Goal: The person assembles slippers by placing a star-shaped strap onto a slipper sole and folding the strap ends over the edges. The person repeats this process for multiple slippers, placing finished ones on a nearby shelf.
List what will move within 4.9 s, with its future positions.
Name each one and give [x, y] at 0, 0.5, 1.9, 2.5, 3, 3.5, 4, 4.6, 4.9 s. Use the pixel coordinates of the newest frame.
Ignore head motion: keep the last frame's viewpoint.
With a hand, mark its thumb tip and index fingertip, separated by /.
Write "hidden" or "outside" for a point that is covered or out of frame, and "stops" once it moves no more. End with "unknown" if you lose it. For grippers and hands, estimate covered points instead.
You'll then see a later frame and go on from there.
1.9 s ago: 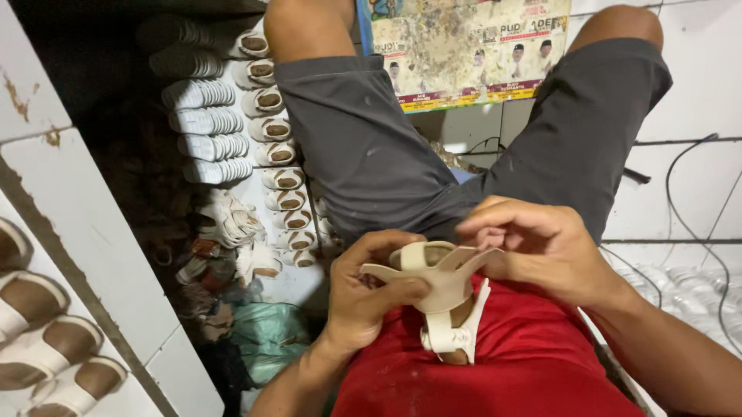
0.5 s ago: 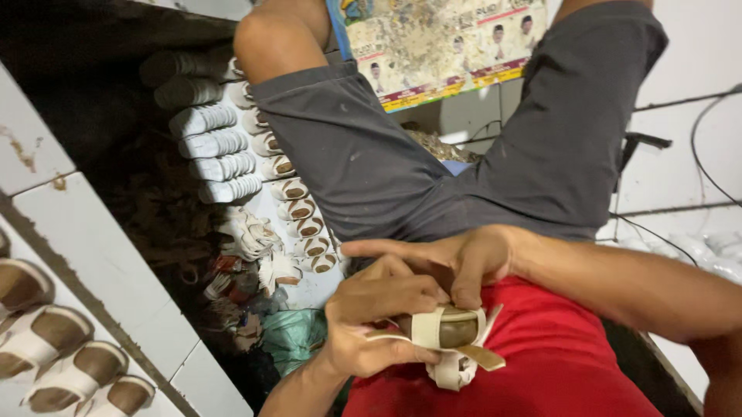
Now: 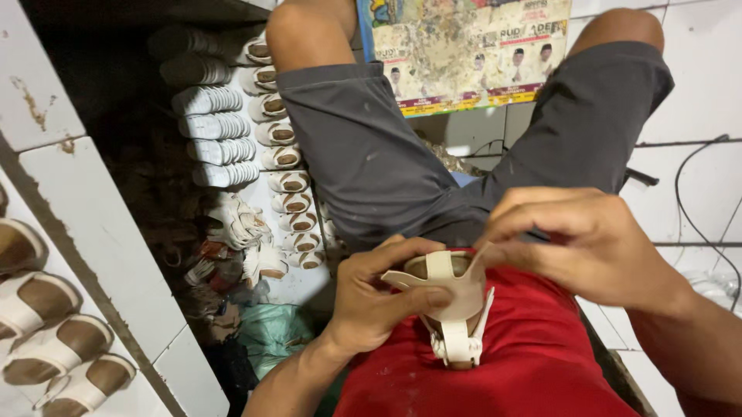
cream strapped sandal on a last: [450, 301] [457, 313] [504, 323] [484, 318] [491, 315] [449, 173] [469, 155] [463, 166] [466, 175]
left hand: [446, 300]/[442, 254] [457, 321]/[453, 262] [487, 295]/[545, 214] [464, 279]/[469, 281] [470, 282]/[493, 237] [423, 177]/[437, 146] [443, 155]/[452, 135] [457, 168]/[450, 132] [464, 172]/[463, 146]
right hand: [496, 257]/[487, 250] [476, 267]/[475, 273] [544, 329]/[535, 206] [512, 317]/[509, 191] [515, 331]/[523, 195] [469, 255]/[517, 166] [491, 200]/[523, 154] [496, 232]/[510, 174] [509, 202]/[496, 176]

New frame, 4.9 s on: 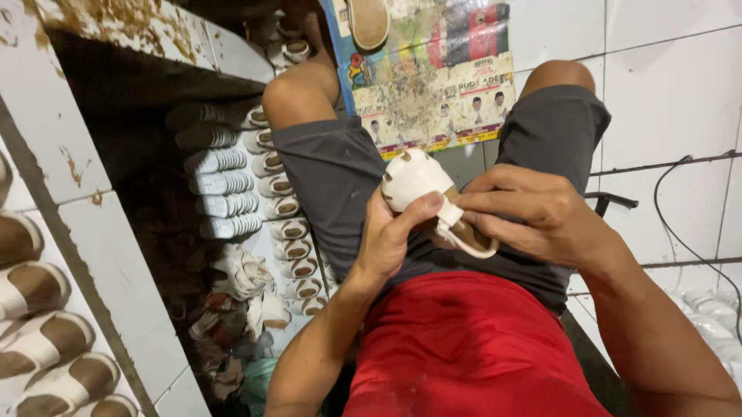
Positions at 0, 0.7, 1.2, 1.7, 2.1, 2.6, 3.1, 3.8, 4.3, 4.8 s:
cream strapped sandal on a last: [434, 199] [420, 175] [411, 179] [441, 105] [353, 162] [341, 180] [349, 181] [341, 178] [375, 205] [379, 206]
left hand: [432, 197]/[431, 177] [410, 169]/[412, 155] [410, 192]/[406, 153] [444, 162]/[422, 149] [361, 180]/[350, 166] [347, 183]/[338, 171] [344, 186]/[338, 174] [354, 193]/[344, 183] [370, 228]/[358, 206] [369, 235]/[354, 226]
right hand: [471, 218]/[456, 196] [455, 208]/[464, 166] [459, 211]/[465, 178] [484, 147]/[471, 136] [390, 189]/[382, 152] [343, 171]/[350, 158] [343, 146]/[333, 144] [349, 182]/[349, 169] [378, 228]/[374, 183] [365, 193]/[362, 183]

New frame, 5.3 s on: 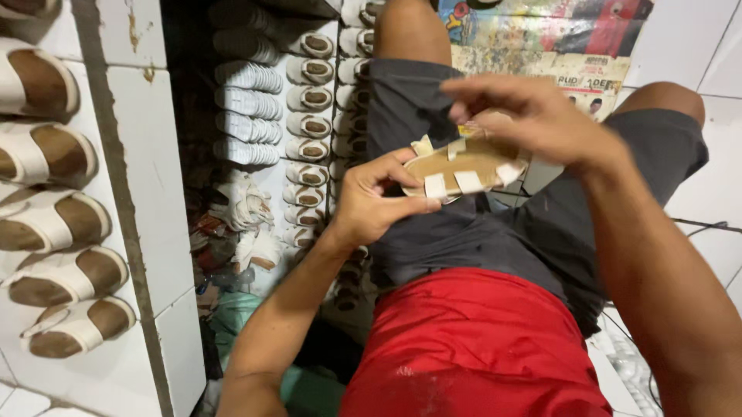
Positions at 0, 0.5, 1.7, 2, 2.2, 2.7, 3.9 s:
cream strapped sandal on a last: [464, 167] [467, 116] [479, 156] [441, 146] [447, 154] [441, 165] [527, 85]
left hand: [427, 204]/[411, 189] [423, 169]/[472, 141] [442, 178]/[461, 168] [430, 176]/[422, 159] [431, 177]/[418, 164] [429, 186]/[429, 166] [505, 138]/[498, 53]
right hand: [467, 138]/[445, 99] [469, 72]/[455, 86] [496, 147]/[507, 110] [463, 153]/[454, 105] [442, 139]/[441, 121] [458, 174]/[442, 149] [523, 130]/[516, 83]

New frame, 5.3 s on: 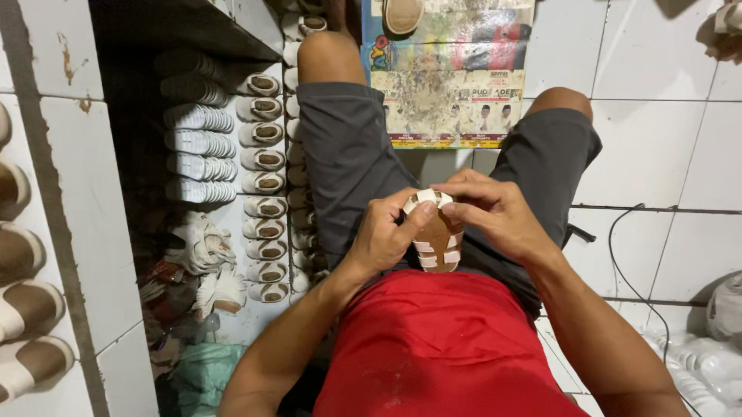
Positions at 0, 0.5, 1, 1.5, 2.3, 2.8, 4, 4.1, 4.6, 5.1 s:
cream strapped sandal on a last: [436, 229] [429, 198] [397, 139] [401, 242] [38, 412] stops
brown wooden shoe last: hidden hidden hidden hidden hidden hidden [428, 165] [467, 167] [467, 153] [472, 150]
brown wooden shoe last: hidden hidden hidden hidden hidden outside [375, 116] [418, 113] [447, 100] [447, 100]
left hand: [429, 208]/[431, 204] [358, 154]/[397, 125] [355, 110]/[416, 95] [400, 262]/[390, 182] outside outside [384, 140]/[385, 122] [423, 131]/[425, 115] [425, 55]/[421, 55] outside
right hand: [451, 210]/[436, 194] [468, 242]/[471, 214] [453, 211]/[449, 189] [442, 200]/[450, 215] [422, 134]/[415, 146] [465, 125]/[461, 129] [431, 132]/[411, 132] [474, 137]/[455, 137] [480, 151]/[472, 136] [483, 156]/[483, 129]

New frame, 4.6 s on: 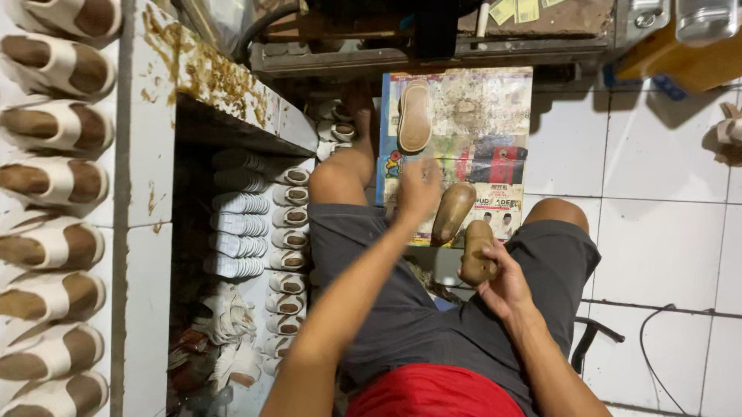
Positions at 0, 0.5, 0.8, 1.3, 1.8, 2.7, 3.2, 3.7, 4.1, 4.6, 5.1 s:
brown wooden shoe last: [477, 251] [481, 249] [490, 246] [505, 249] [449, 211] [461, 232] [467, 335] [476, 277] [508, 269] [502, 335] [467, 258]
tan insole with cream rim: [415, 116] [415, 116] [418, 128] [417, 113] [417, 228] [448, 221] [475, 318] [475, 262] [509, 252] [529, 327] [491, 251]
left hand: [437, 165]/[433, 164] [405, 104]/[398, 98] [412, 107]/[393, 87] [423, 97]/[418, 104] [423, 230]/[404, 195] [483, 297]/[423, 195] [460, 386]/[451, 276] [492, 352]/[454, 244] [525, 346]/[478, 225] [490, 386]/[496, 257] [498, 259]/[470, 213]
right hand: [489, 251]/[482, 235] [491, 257]/[493, 228] [500, 248]/[494, 219] [527, 247]/[497, 231] [456, 234]/[466, 195] [474, 269]/[495, 239] [510, 304]/[463, 281] [505, 289]/[488, 261] [502, 304]/[543, 284] [568, 338]/[509, 287] [683, 171]/[733, 151]

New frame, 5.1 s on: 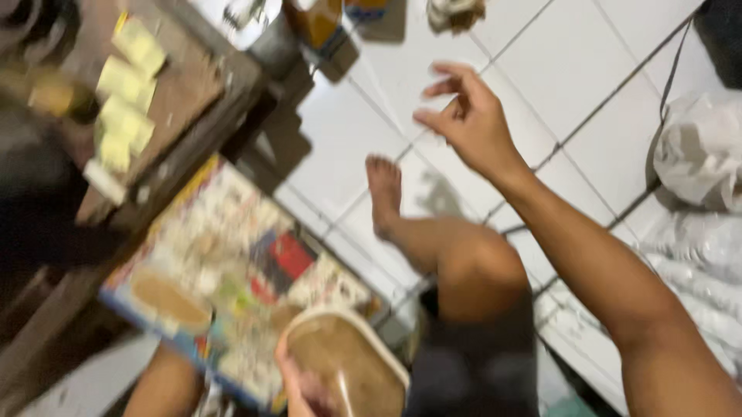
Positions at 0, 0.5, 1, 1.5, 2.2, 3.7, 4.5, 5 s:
brown wooden shoe last: [345, 371] [357, 321] [366, 347] outside [283, 239] outside outside outside
tan insole with cream rim: [354, 353] [360, 313] [358, 330] outside hidden outside hidden hidden
bunch of cream star-shaped straps: [454, 13] [468, 12] [318, 125] [212, 249] stops
single cream star-shaped strap: hidden hidden hidden hidden [206, 229] hidden outside outside
left hand: [364, 359]/[318, 303] [356, 307]/[320, 286] [381, 395]/[329, 321] outside/[234, 397] [322, 279]/[289, 239] outside outside/[304, 393] outside
right hand: [421, 130]/[438, 79] [451, 39]/[453, 7] [401, 115]/[385, 88] [294, 234]/[319, 196] [217, 228]/[226, 217] outside outside outside

